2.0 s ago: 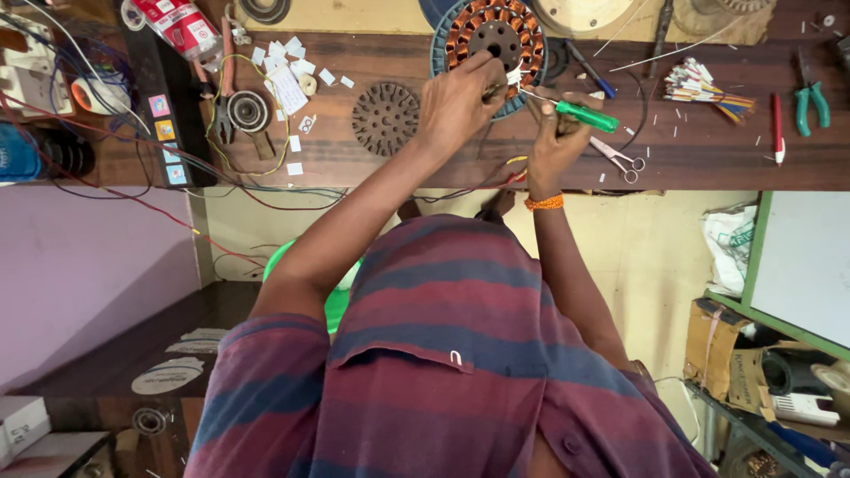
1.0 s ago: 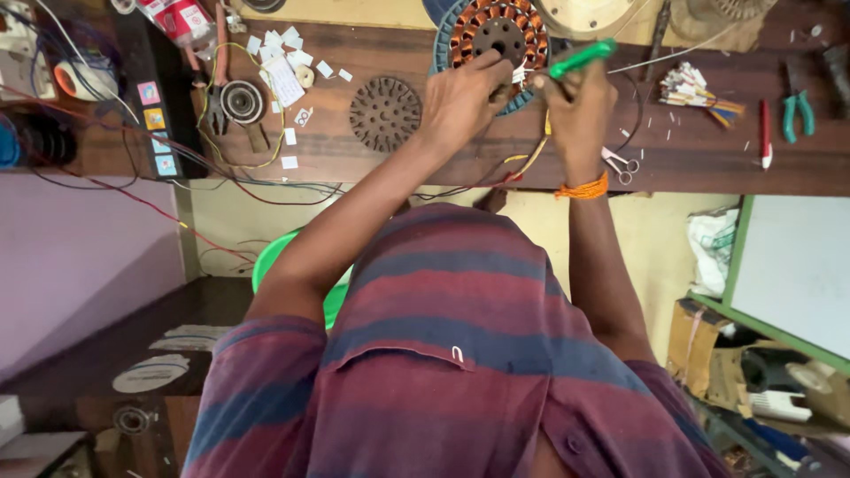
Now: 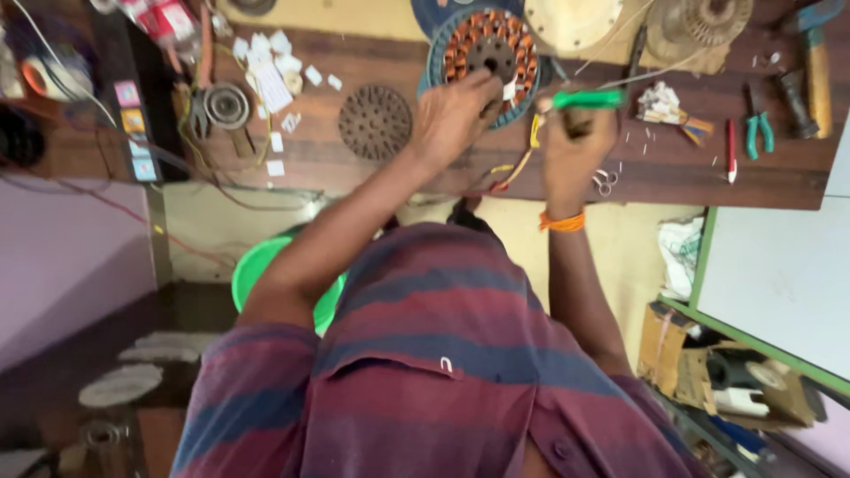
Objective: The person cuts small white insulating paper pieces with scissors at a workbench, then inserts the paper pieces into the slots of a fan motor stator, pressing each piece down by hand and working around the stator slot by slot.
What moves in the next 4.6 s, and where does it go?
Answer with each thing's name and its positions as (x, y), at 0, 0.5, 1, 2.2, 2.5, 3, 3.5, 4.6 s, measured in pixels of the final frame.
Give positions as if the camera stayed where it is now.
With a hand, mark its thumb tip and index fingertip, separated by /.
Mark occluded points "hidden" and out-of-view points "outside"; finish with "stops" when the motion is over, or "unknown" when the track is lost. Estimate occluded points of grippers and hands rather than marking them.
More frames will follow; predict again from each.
clear plastic bag of cable ties: (162, 19) (162, 19) hidden hidden hidden hidden hidden outside
left hand: (497, 102)/(496, 94) (492, 109)/(501, 87) (511, 99)/(516, 54) (512, 95)/(510, 90) (511, 95)/(502, 91) (506, 87)/(502, 78) (502, 86)/(498, 78) outside
right hand: (544, 104)/(563, 98) (571, 132)/(585, 125) (528, 80)/(526, 64) (526, 85)/(523, 69) (523, 89)/(523, 71) (523, 83)/(522, 68) (523, 75)/(522, 59) (520, 96)/(521, 86)

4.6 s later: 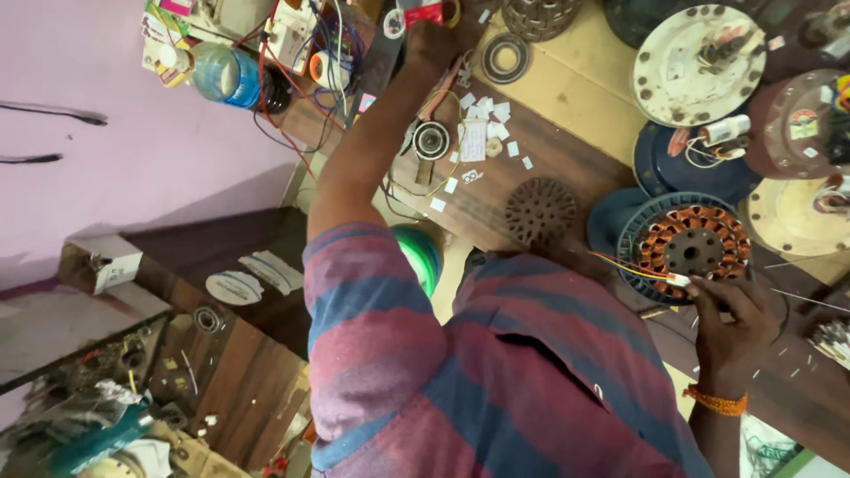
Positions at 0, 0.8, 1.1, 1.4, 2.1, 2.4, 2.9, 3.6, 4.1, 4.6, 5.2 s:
copper-wound fan stator with lead wires: (691, 250) (691, 253) (692, 252) (691, 253) (693, 253) (692, 252) (690, 255) (683, 256) (691, 257) (690, 264) (690, 268)
clear plastic bag of cable ties: (424, 12) (515, 103) (574, 107) (575, 127) stops
white cable tie: hidden hidden hidden hidden hidden (522, 137) (554, 273) outside outside outside (636, 377)
left hand: (453, 43)/(448, 37) (492, 123)/(487, 90) (522, 127)/(519, 92) (546, 87)/(542, 60) (539, 157)/(540, 143) (526, 152)/(521, 146) (544, 311)/(537, 303) outside (664, 304)/(682, 293) (658, 298)/(667, 296) (659, 296)/(667, 295)
right hand: (692, 289)/(699, 283) (691, 292)/(698, 286) (689, 291)/(699, 282) (689, 293)/(698, 285) (691, 293)/(701, 283) (690, 291)/(700, 284) (686, 296)/(694, 288) (679, 295)/(689, 289) (675, 292)/(687, 287) (732, 460)/(740, 418) (675, 457)/(695, 455)

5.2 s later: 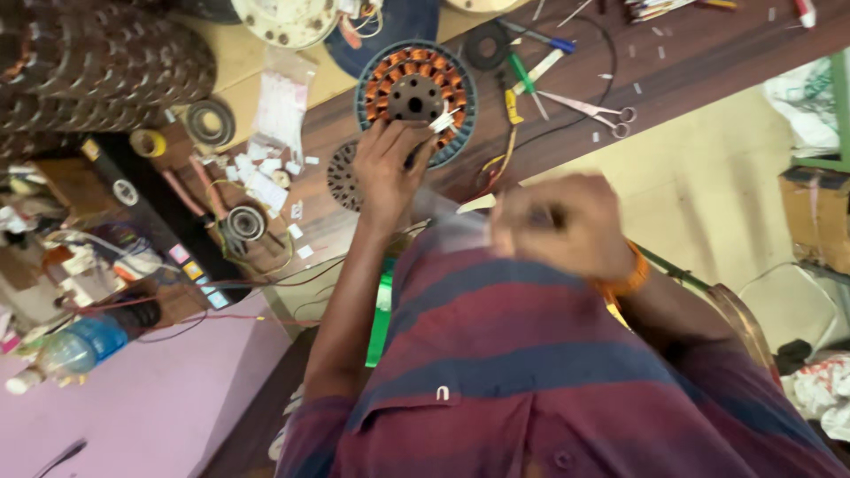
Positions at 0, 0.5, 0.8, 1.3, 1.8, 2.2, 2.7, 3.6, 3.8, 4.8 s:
white cable tie: (458, 219) (453, 166) (443, 162) (427, 127) (429, 122) (417, 105) (418, 98) (440, 104) (441, 103) (451, 103)
left hand: (431, 140)/(428, 135) (428, 139)/(421, 136) (427, 137)/(421, 136) (425, 135)/(421, 136) (429, 135)/(423, 133) (429, 137)/(425, 131) (437, 136)/(428, 130) (443, 129)/(432, 122) stops
right hand: (501, 255)/(511, 236) (466, 193)/(492, 106) (455, 186)/(481, 99) (445, 158)/(476, 91) (454, 170)/(454, 152) (453, 133)/(446, 124) (444, 113)/(442, 104) (463, 94)/(441, 89) (455, 97)/(435, 89) (457, 84)/(441, 89)

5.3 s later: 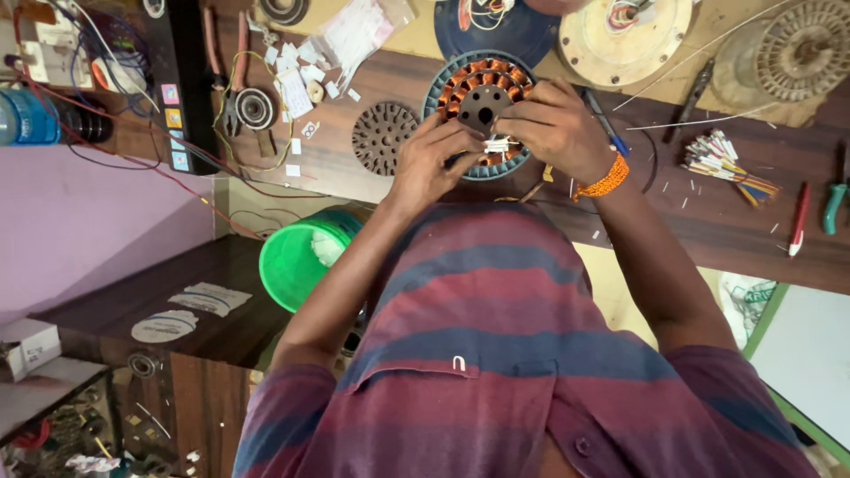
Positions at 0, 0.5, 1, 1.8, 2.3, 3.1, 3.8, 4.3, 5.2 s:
left hand: (483, 155)/(479, 151) (483, 158)/(478, 151) (478, 154)/(475, 149) (481, 156)/(477, 148) (479, 150)/(480, 145) (468, 152)/(472, 132) (477, 150)/(470, 137) (479, 148)/(471, 132) (486, 153)/(478, 132)
right hand: (516, 129)/(501, 124) (511, 130)/(499, 124) (501, 158)/(487, 151) (500, 138)/(501, 136) (503, 131)/(499, 125) (519, 136)/(511, 122) (514, 136)/(511, 123) (513, 141)/(516, 124) (495, 129)/(500, 111)

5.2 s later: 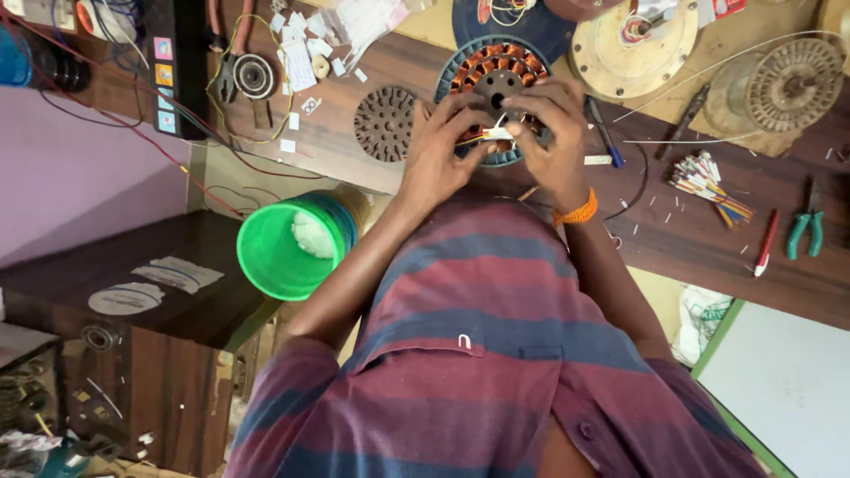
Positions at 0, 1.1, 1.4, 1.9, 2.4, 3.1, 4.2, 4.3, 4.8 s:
white cable tie: (501, 121) (501, 107) (499, 113) (503, 104) (503, 104) (503, 104) (492, 113) (488, 117) (476, 120)
steel scissors: (591, 216) (591, 216) (587, 211) (581, 206) (577, 209) (581, 204) (549, 199) (511, 200) (485, 191)
left hand: (493, 148)/(488, 126) (485, 137)/(478, 130) (490, 132)/(483, 125) (483, 119)/(479, 103) (483, 147)/(489, 128) (469, 142)/(483, 121) (465, 113)/(466, 81) (471, 106)/(472, 91) (476, 124)/(481, 112)
right hand: (505, 124)/(512, 107) (494, 96)/(503, 114) (583, 112)/(572, 108) (588, 217)/(596, 207) (578, 225)/(589, 214) (579, 226)/(589, 210) (550, 222)/(540, 207) (519, 219)/(503, 202) (489, 209)/(472, 187)

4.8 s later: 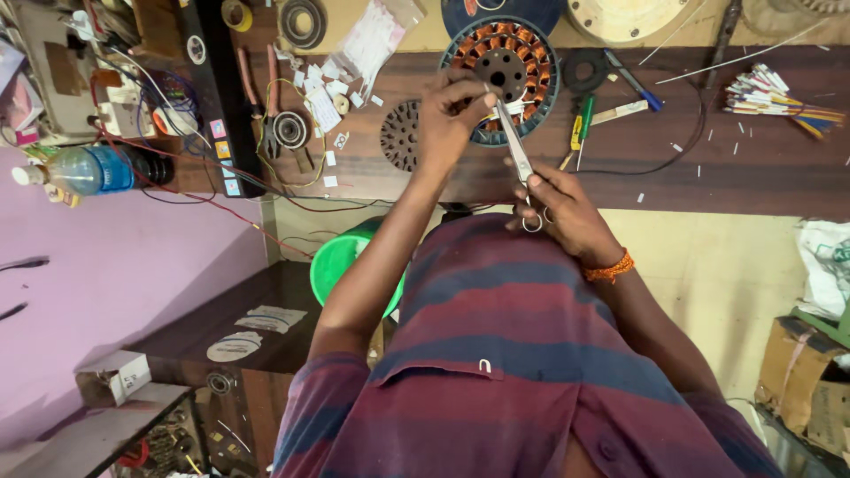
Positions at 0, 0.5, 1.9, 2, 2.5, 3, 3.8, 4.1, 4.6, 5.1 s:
steel scissors: (521, 163) (607, 145) (622, 161) stops
left hand: (495, 102)/(497, 88) (433, 100)/(433, 94) (329, 220)/(330, 216) (334, 230)/(335, 226) (275, 243)/(273, 239) (300, 218)/(293, 210) (402, 196)/(396, 179) (441, 229)/(446, 220) (469, 233)/(472, 231) (480, 213)/(481, 209)
right hand: (529, 180)/(508, 164) (603, 166)/(593, 153) (670, 149)/(665, 142) (670, 143)/(667, 136) (640, 186)/(633, 179) (573, 222)/(569, 219) (611, 372)/(608, 369) (586, 354)/(581, 346) (552, 274)/(544, 269) (540, 207)/(537, 198)

